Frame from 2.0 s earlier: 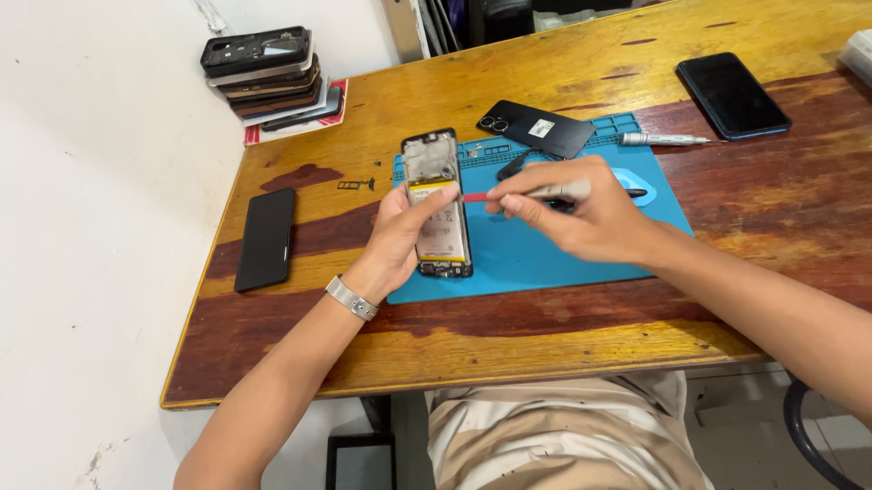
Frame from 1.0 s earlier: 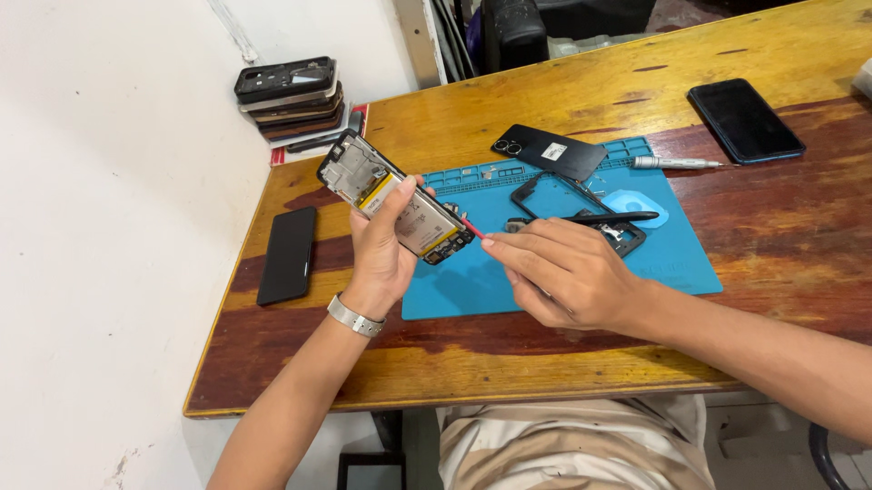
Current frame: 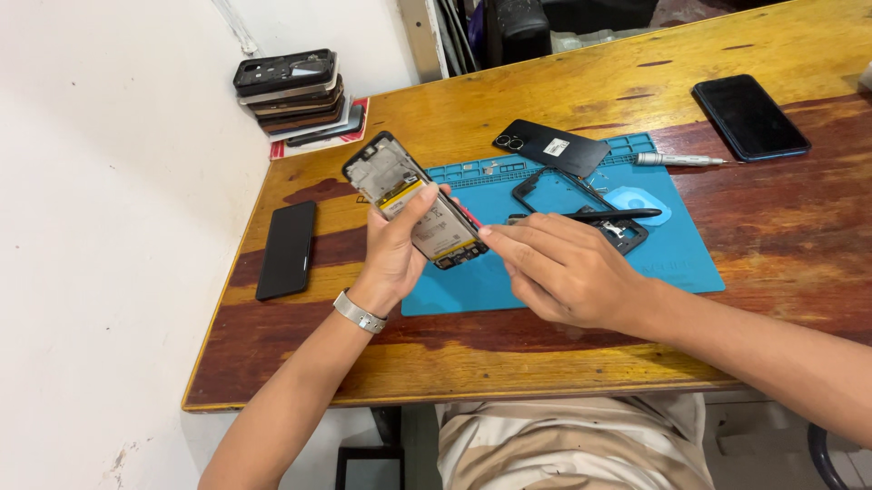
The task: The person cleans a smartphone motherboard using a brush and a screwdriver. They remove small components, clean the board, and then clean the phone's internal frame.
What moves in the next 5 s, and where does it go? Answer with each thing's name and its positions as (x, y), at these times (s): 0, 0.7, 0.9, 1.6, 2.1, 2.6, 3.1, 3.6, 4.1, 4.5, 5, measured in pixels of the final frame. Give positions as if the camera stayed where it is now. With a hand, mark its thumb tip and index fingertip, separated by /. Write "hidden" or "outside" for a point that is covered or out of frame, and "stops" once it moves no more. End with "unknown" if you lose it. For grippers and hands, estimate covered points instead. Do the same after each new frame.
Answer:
opened phone frame with white and yellow battery: (416, 201) (434, 208) (427, 209) (454, 228) (421, 209) (426, 212) (437, 220) (437, 218) (428, 210) stops
metal scraper tool with red tip: (505, 249) (515, 237) (513, 238) (515, 227) (525, 254) (530, 259) (528, 272) (529, 267) (526, 268) (522, 259) (512, 304)
left hand: (430, 191)/(430, 183) (445, 200)/(447, 182) (444, 202)/(444, 178) (471, 224)/(471, 201) (439, 194)/(441, 183) (459, 208)/(451, 193) (471, 222)/(465, 202) (472, 221)/(465, 200) (457, 199)/(453, 191) (439, 187)/(440, 186) (430, 186)/(441, 180)
right hand: (512, 261)/(488, 227) (514, 247)/(487, 205) (511, 250)/(485, 204) (513, 241)/(489, 191) (529, 257)/(491, 236) (534, 260)/(500, 250) (529, 272)/(501, 276) (530, 266)/(502, 270) (530, 267)/(496, 268) (522, 257)/(488, 260) (516, 329)/(494, 301)

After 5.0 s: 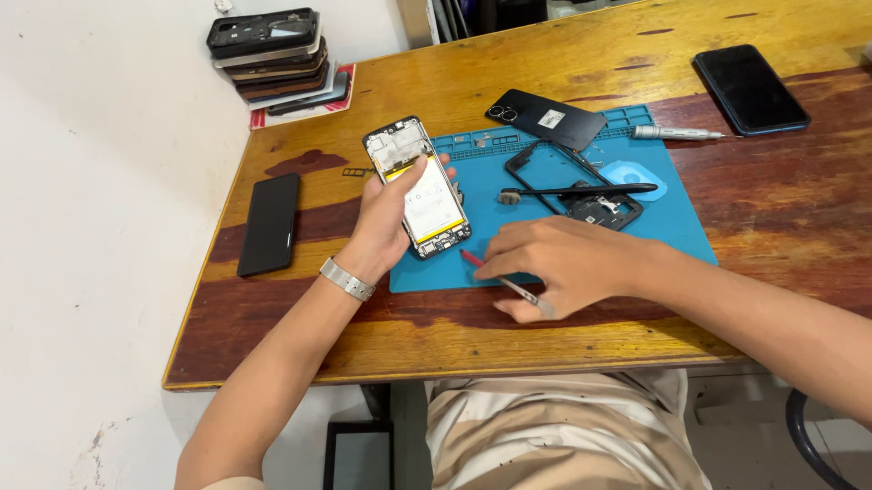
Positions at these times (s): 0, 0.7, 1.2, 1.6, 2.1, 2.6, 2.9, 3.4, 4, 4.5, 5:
metal scraper tool with red tip: (505, 282) (505, 280) (499, 281) (499, 280) (502, 269) (508, 272) (509, 270) (511, 268) (494, 288) (500, 278) (507, 259)
left hand: (421, 159)/(433, 153) (391, 143)/(424, 150) (388, 141)/(426, 149) (390, 141)/(426, 151) (391, 141)/(428, 150) (365, 140)/(431, 151) (345, 144)/(430, 149) (353, 149)/(429, 149) (351, 153)/(419, 152) (340, 162)/(415, 150) (359, 166)/(428, 150)
right hand: (508, 307)/(486, 279) (510, 291)/(477, 281) (495, 295)/(476, 273) (493, 291)/(478, 276) (501, 285)/(483, 267) (502, 281)/(488, 270) (504, 283)/(489, 269) (507, 280)/(497, 268) (488, 296)/(482, 281) (478, 286)/(477, 276) (486, 268)/(482, 256)

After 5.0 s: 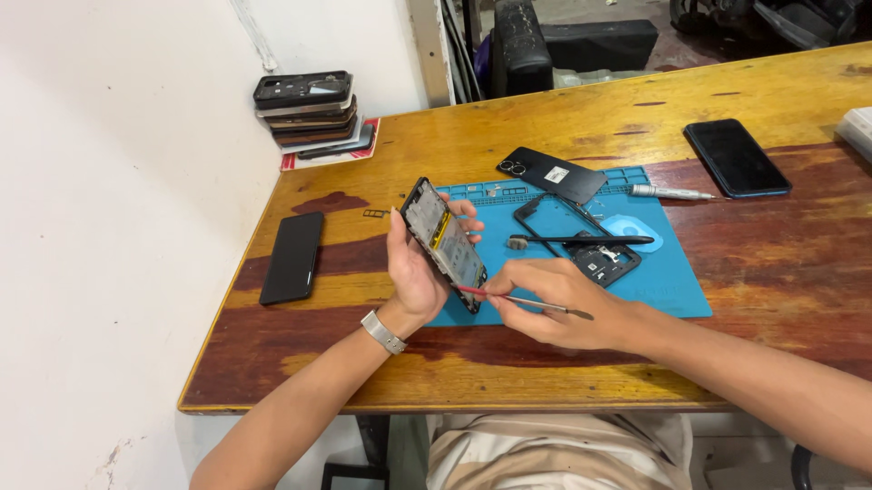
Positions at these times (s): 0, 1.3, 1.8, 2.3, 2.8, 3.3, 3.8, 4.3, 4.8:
left hand: (388, 209)/(449, 198) (404, 228)/(448, 209) (406, 226)/(454, 206) (417, 247)/(472, 220) (415, 249)/(462, 217) (410, 240)/(449, 213) (409, 227)/(453, 209) (417, 232)/(459, 207) (391, 202)/(444, 196)
right hand: (500, 309)/(497, 297) (504, 302)/(501, 291) (499, 300)/(494, 289) (497, 293)/(499, 279) (502, 295)/(502, 285) (504, 304)/(501, 298) (503, 310)/(508, 302) (506, 323)/(515, 317) (499, 316)/(502, 311)

